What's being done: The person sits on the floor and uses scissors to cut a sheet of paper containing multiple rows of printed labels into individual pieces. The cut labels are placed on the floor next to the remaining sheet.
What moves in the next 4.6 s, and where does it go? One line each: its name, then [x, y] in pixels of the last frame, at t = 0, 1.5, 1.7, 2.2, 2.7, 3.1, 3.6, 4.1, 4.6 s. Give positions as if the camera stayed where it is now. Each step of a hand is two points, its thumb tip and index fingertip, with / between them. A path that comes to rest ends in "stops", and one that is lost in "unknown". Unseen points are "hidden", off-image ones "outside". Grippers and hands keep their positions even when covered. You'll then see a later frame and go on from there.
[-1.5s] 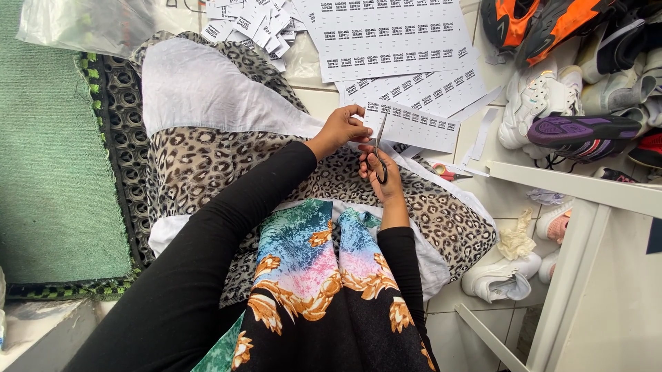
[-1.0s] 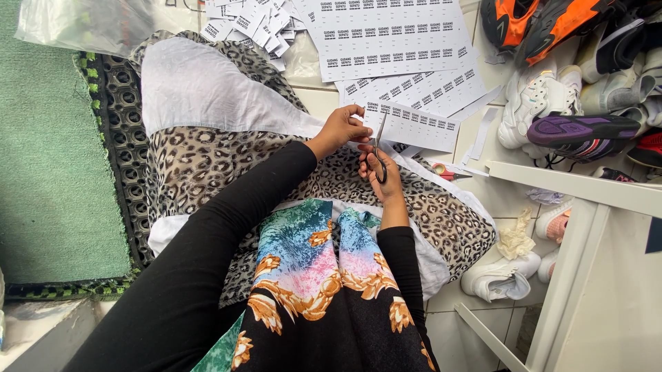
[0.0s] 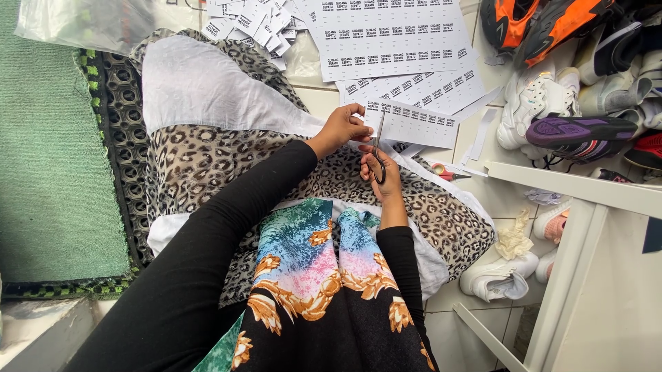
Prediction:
black-handled scissors: [376, 150] [374, 151] [374, 151] [377, 149] [376, 148] [377, 148] [378, 148] [379, 147] [397, 143]
strip of printed labels: [412, 124] [412, 125] [412, 129] [413, 133] [414, 134] [414, 136] [417, 139] [423, 118] [423, 118]
left hand: [371, 132]/[368, 119] [370, 127]/[366, 128] [371, 130]/[367, 132] [373, 132]/[366, 135] [372, 133]/[367, 135] [372, 135]/[366, 137] [372, 138]/[365, 140] [368, 127]/[364, 130] [366, 131]/[369, 123]
right hand: [367, 153]/[362, 146] [364, 152]/[361, 152] [366, 149]/[363, 155] [369, 148]/[363, 149] [367, 147]/[362, 149] [369, 146]/[364, 149] [371, 145]/[366, 152] [368, 147]/[365, 149] [376, 141]/[388, 133]

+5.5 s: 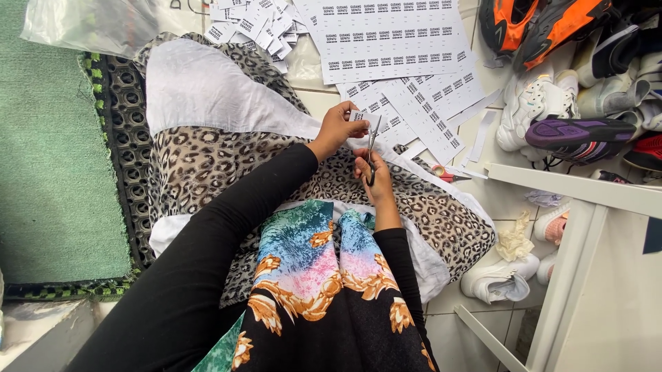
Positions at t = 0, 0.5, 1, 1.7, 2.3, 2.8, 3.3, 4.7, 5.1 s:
black-handled scissors: [370, 154] [374, 151] [374, 150] [375, 150] [445, 150] [474, 152] [549, 126] [376, 155] [376, 155]
strip of printed labels: [423, 120] [423, 120] [423, 120] [423, 120] [423, 120] [438, 118] [478, 125] [366, 84] [366, 85]
left hand: [368, 125]/[362, 115] [370, 128]/[369, 115] [371, 129]/[370, 116] [370, 132]/[370, 119] [282, 36]/[251, 17] [383, 121]/[397, 95] [399, 129]/[407, 106] [370, 135]/[365, 121] [370, 137]/[364, 121]
right hand: [355, 156]/[355, 152] [364, 152]/[359, 145] [365, 151]/[360, 147] [363, 153]/[361, 153] [429, 140]/[440, 148] [448, 154]/[463, 150] [517, 138]/[533, 116] [366, 156]/[362, 152] [367, 156]/[362, 151]

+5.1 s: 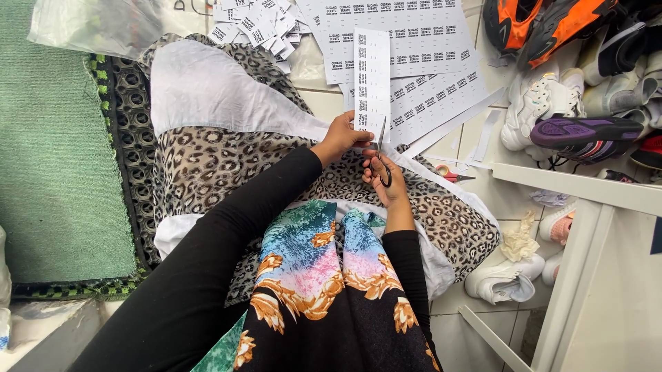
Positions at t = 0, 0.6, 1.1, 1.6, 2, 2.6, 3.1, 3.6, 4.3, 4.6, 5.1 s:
strip of printed labels: [371, 85] [372, 85] [371, 85] [370, 85] [370, 86] [372, 90] [374, 94] [375, 97] [377, 99] stops

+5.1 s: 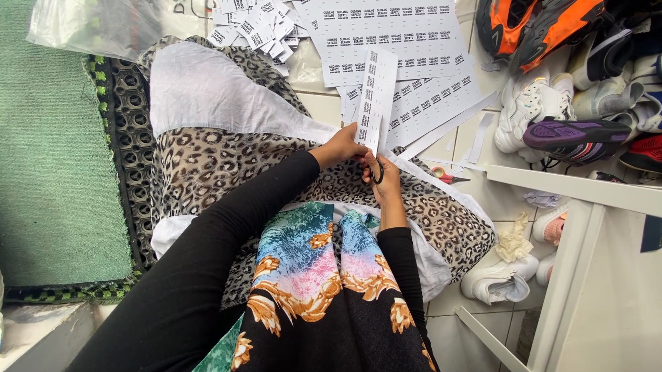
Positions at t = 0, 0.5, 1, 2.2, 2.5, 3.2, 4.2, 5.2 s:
strip of printed labels: [376, 104] [377, 106] [378, 108] [374, 116] [374, 118] [375, 120] [379, 123] [369, 129]
left hand: [369, 151]/[367, 136] [368, 153]/[366, 138] [373, 154]/[368, 140] [368, 137]/[365, 138] [370, 138]/[366, 140] [372, 142]/[365, 145] [374, 148]/[365, 149] [365, 128]/[362, 132]

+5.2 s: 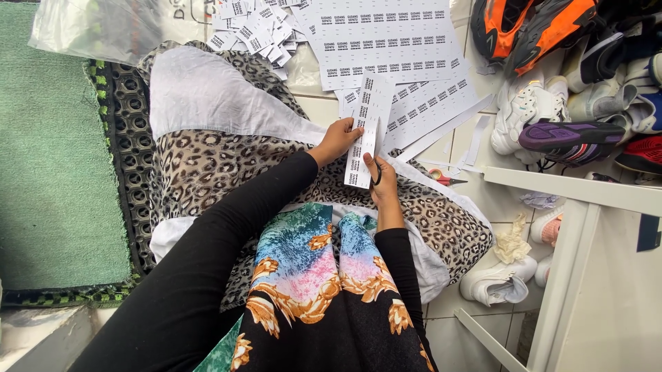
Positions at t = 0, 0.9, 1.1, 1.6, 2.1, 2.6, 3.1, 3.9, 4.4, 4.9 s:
strip of printed labels: [367, 131] [366, 135] [366, 136] [367, 140] [368, 144] [370, 145] [370, 146] [370, 148] [365, 152] [365, 154]
left hand: [362, 130]/[360, 134] [365, 137]/[364, 137] [364, 137]/[363, 138] [368, 142]/[365, 143] [368, 145]/[365, 147] [369, 146]/[365, 148] [369, 149]/[365, 151] [372, 151]/[367, 153] [368, 135]/[368, 138] [368, 139]/[368, 141]
right hand: [363, 149]/[359, 161] [363, 149]/[360, 160] [361, 150]/[360, 162] [361, 147]/[364, 165] [364, 146]/[365, 164] [369, 145]/[365, 155] [369, 144]/[366, 156] [372, 142]/[369, 152] [366, 145]/[366, 157] [367, 143]/[365, 157]

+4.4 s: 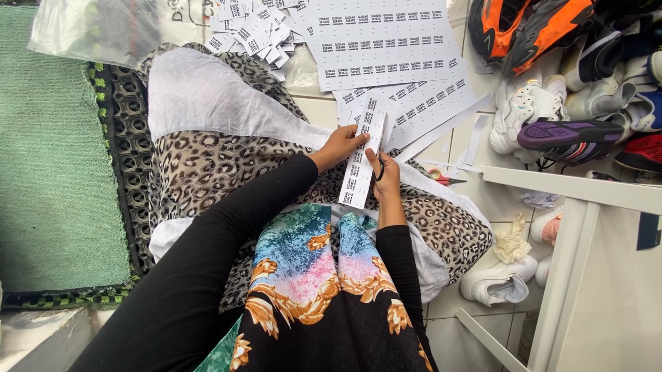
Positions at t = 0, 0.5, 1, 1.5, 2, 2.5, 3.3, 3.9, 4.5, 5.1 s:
black-handled scissors: [380, 155] [379, 154] [381, 153] [381, 153] [381, 153] [384, 152] [386, 150] [395, 152] [398, 157] [401, 157]
strip of printed labels: [364, 153] [364, 155] [363, 158] [363, 160] [363, 160] [364, 162] [364, 162] [354, 118] [354, 111] [361, 111]
left hand: [367, 135]/[367, 139] [367, 140]/[367, 142] [367, 143]/[368, 145] [369, 145]/[370, 147] [369, 146]/[369, 148] [371, 148]/[370, 152] [371, 147]/[369, 151] [352, 107]/[351, 115] [359, 123]/[355, 114] [363, 136]/[362, 116]
right hand: [365, 146]/[365, 158] [365, 144]/[364, 157] [368, 142]/[366, 156] [371, 139]/[369, 149] [370, 141]/[367, 150] [372, 139]/[370, 149] [372, 134]/[373, 145] [381, 147]/[381, 145] [373, 158]/[385, 145] [381, 155]/[392, 145]

